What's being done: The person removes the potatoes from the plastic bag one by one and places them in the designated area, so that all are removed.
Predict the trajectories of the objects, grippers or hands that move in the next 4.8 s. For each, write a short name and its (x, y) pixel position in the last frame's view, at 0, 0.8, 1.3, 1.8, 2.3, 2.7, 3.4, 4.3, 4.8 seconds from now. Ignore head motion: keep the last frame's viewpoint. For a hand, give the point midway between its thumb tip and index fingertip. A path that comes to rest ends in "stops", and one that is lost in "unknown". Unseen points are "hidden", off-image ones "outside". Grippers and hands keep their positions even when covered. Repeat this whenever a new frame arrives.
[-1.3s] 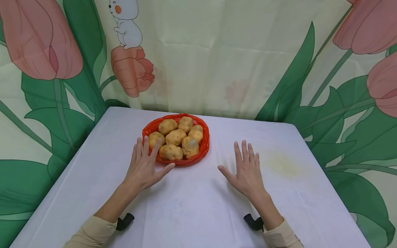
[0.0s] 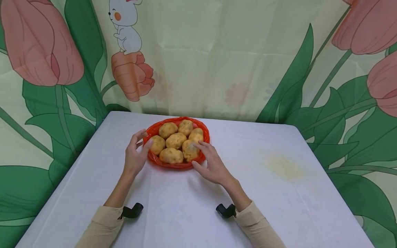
yellow potato: (190, 150) (190, 150) (189, 151) (189, 151) (191, 149) (194, 150) (211, 148) (221, 141) (220, 140)
left hand: (150, 135) (155, 139) (153, 141) (152, 143) stops
right hand: (195, 154) (188, 150) (187, 153) (187, 152) (189, 150) (192, 149) (211, 148) (220, 140) (220, 138)

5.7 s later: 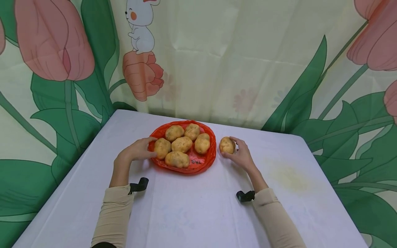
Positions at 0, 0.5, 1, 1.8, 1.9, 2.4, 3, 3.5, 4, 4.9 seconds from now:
yellow potato: (202, 143) (202, 143) (202, 143) (202, 143) (202, 143) (202, 143) (203, 143) (205, 145) (211, 150) (229, 154)
right hand: (228, 145) (225, 146) (214, 145) (203, 141) (203, 141) (203, 142) (204, 142) (207, 144) (213, 150) (231, 153)

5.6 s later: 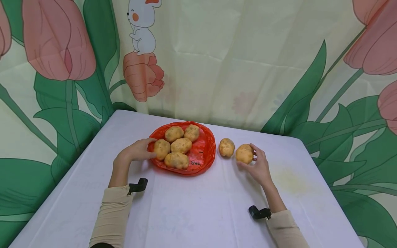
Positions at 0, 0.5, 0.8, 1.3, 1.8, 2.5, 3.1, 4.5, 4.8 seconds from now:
right hand: (247, 154) (249, 151) (248, 150) (249, 149) (240, 150) (221, 154) (205, 154) (179, 158) (177, 160)

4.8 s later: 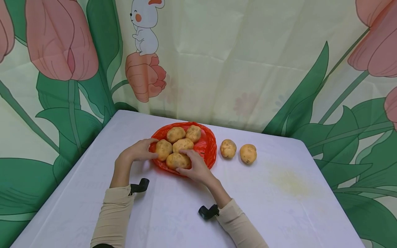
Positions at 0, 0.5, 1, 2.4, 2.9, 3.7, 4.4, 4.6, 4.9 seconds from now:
yellow potato: (178, 161) (178, 162) (180, 160) (208, 160) (218, 161) (238, 159) (251, 155) (255, 155) (260, 154)
right hand: (179, 161) (180, 161) (182, 160) (210, 159) (220, 161) (241, 158) (255, 154) (259, 153) (265, 153)

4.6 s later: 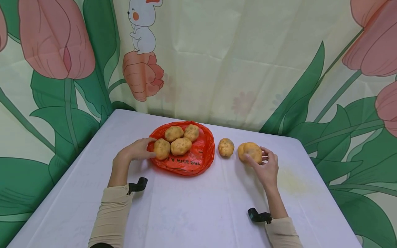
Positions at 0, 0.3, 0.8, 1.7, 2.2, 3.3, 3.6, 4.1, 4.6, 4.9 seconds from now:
yellow potato: (252, 153) (257, 153) (263, 153) (264, 157) stops
right hand: (257, 152) (262, 151) (269, 150) (270, 154) (269, 155) (267, 154) (258, 152) (242, 149) (225, 146) (216, 145)

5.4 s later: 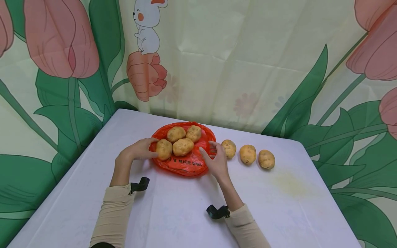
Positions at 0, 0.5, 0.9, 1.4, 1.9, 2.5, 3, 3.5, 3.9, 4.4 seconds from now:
yellow potato: (183, 147) (183, 147) (183, 147) (183, 147) (183, 147) (186, 147) (188, 148) (189, 153) (193, 158) (197, 161)
right hand: (206, 146) (197, 145) (190, 145) (186, 145) (186, 144) (189, 145) (191, 147) (192, 152) (196, 157) (201, 161)

